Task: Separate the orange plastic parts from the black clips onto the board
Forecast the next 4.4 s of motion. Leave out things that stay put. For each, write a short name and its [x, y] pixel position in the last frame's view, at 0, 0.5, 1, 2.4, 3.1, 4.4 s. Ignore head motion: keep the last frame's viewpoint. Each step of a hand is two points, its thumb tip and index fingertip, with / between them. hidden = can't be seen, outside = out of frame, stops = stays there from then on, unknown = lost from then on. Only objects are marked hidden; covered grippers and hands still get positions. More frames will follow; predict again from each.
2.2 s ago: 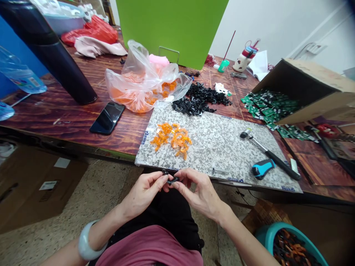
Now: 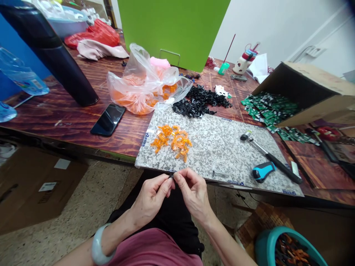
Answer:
black plastic clip: [171, 176] [162, 171] [163, 169] [169, 168] [172, 167] [173, 181]
orange plastic part: hidden [181, 155] [183, 157] [181, 163] [173, 168] [171, 183]
left hand: [172, 181]/[173, 194] [158, 166]/[166, 180] [159, 166]/[166, 178] [168, 174]/[171, 179] [172, 176]/[175, 181] [169, 187]/[170, 196]
right hand: [177, 176]/[174, 184] [183, 158]/[188, 160] [189, 155]/[188, 158] [187, 164]/[186, 160] [182, 170]/[177, 168] [175, 184]/[173, 184]

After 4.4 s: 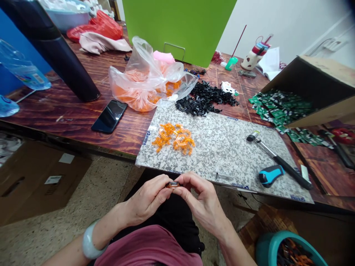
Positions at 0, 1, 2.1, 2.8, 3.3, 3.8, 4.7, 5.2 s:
black plastic clip: [174, 183] [171, 187] [236, 206] hidden hidden hidden hidden hidden
orange plastic part: [172, 186] [170, 191] [239, 207] hidden hidden hidden hidden hidden
small bunch of black clips: hidden hidden hidden hidden [206, 110] [204, 117] stops
left hand: [170, 189]/[170, 199] [168, 192]/[168, 203] [165, 188]/[171, 184] [170, 188]/[175, 190] [166, 187]/[172, 190] [168, 186]/[173, 190] [167, 184]/[173, 188] [169, 180]/[174, 186]
right hand: [176, 188]/[174, 187] [174, 194]/[172, 191] [244, 214]/[243, 211] [306, 190]/[307, 183] [207, 109]/[206, 105] [210, 121]/[207, 120] [208, 112]/[210, 114] [202, 116]/[204, 118]

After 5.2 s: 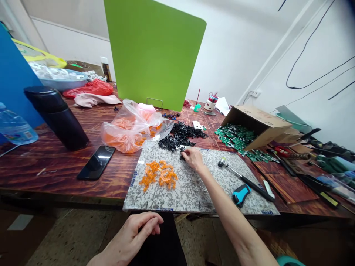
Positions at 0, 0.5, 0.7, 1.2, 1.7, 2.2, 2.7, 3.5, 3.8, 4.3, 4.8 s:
black plastic clip: [183, 154] [169, 208] [175, 213] [161, 203] [160, 196] [160, 196] [161, 198] [156, 201] [154, 207] [157, 224] [160, 207]
left hand: [158, 219]/[164, 225] [170, 206]/[176, 203] [175, 211]/[180, 212] [157, 200]/[163, 202] [154, 195]/[162, 195] [159, 200]/[164, 207] [158, 201]/[162, 215] [153, 204]/[160, 208] [154, 210]/[159, 221] [158, 218]/[160, 236] [157, 203]/[161, 208]
right hand: [182, 152]/[184, 153] [175, 210]/[174, 207] [179, 218]/[176, 214] [209, 179]/[211, 185] [161, 208]/[158, 214] [160, 208]/[158, 214] [160, 210]/[158, 217] [159, 209]/[157, 209] [160, 213]/[160, 215] [159, 222]/[167, 218] [163, 217]/[167, 207]

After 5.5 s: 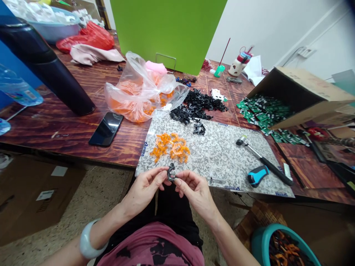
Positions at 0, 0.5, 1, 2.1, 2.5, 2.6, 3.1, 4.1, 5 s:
black plastic clip: [171, 173] [174, 175] [174, 197] [165, 165] [165, 165] [165, 165] [165, 165] [169, 168] [170, 170]
orange plastic part: hidden hidden hidden hidden hidden [188, 153] [189, 169] [179, 172] [171, 173]
left hand: [167, 174]/[172, 175] [170, 178]/[175, 187] [169, 202]/[169, 219] [163, 166]/[165, 172] [163, 165]/[166, 172] [163, 165]/[165, 172] [164, 166]/[166, 173] [168, 172]/[171, 180] [171, 178]/[173, 188]
right hand: [175, 181]/[174, 180] [181, 173]/[178, 172] [179, 201]/[178, 207] [187, 147]/[185, 148] [187, 146]/[186, 149] [189, 146]/[188, 151] [190, 164]/[187, 166] [186, 171]/[184, 170] [179, 175]/[174, 173]

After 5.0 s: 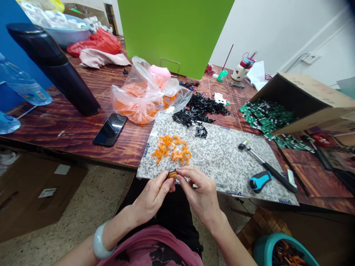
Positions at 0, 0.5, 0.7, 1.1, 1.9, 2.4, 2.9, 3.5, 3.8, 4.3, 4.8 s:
black plastic clip: [171, 172] [171, 174] [172, 178] [173, 182] [171, 183] [171, 184] [172, 186] [177, 188] [203, 199] hidden hidden
orange plastic part: [172, 175] [172, 176] [172, 181] [171, 185] [170, 186] [170, 188] [171, 188] [176, 190] [206, 200] hidden hidden
left hand: [172, 180]/[174, 190] [169, 181]/[172, 191] [170, 184]/[172, 194] [168, 188]/[172, 196] [166, 189]/[169, 197] [168, 190]/[173, 191] [169, 191]/[167, 202] [175, 193]/[180, 192] [177, 194]/[182, 184] [175, 195]/[180, 194] [169, 194]/[175, 194]
right hand: [181, 177]/[175, 175] [178, 180]/[175, 174] [176, 182]/[173, 175] [175, 185]/[172, 185] [173, 189]/[171, 183] [173, 190]/[172, 187] [173, 190]/[172, 192] [182, 194]/[179, 189] [212, 205]/[210, 202] [311, 255]/[315, 254] [209, 137]/[207, 134]

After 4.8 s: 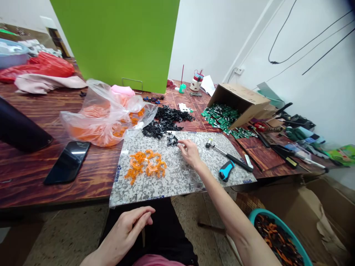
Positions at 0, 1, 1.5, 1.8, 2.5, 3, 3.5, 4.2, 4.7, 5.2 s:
black plastic clip: hidden [150, 187] [151, 192] [149, 193] [152, 191] [150, 191] [151, 192] [150, 193] [149, 195] [147, 206]
left hand: [148, 215]/[156, 212] [147, 193]/[155, 200] [147, 194]/[154, 193] [145, 195]/[152, 193] [146, 195]/[155, 202] [145, 197]/[149, 214] [147, 198]/[151, 213] [146, 199]/[153, 210] [145, 200]/[151, 206] [146, 209]/[148, 225]
right hand: [179, 145]/[177, 143] [156, 183]/[159, 185] [184, 175]/[184, 177] [192, 174]/[191, 174] [173, 187]/[170, 187] [154, 204]/[149, 203] [155, 204]/[147, 205] [151, 207]/[147, 208] [150, 203]/[152, 204] [153, 209]/[157, 207]

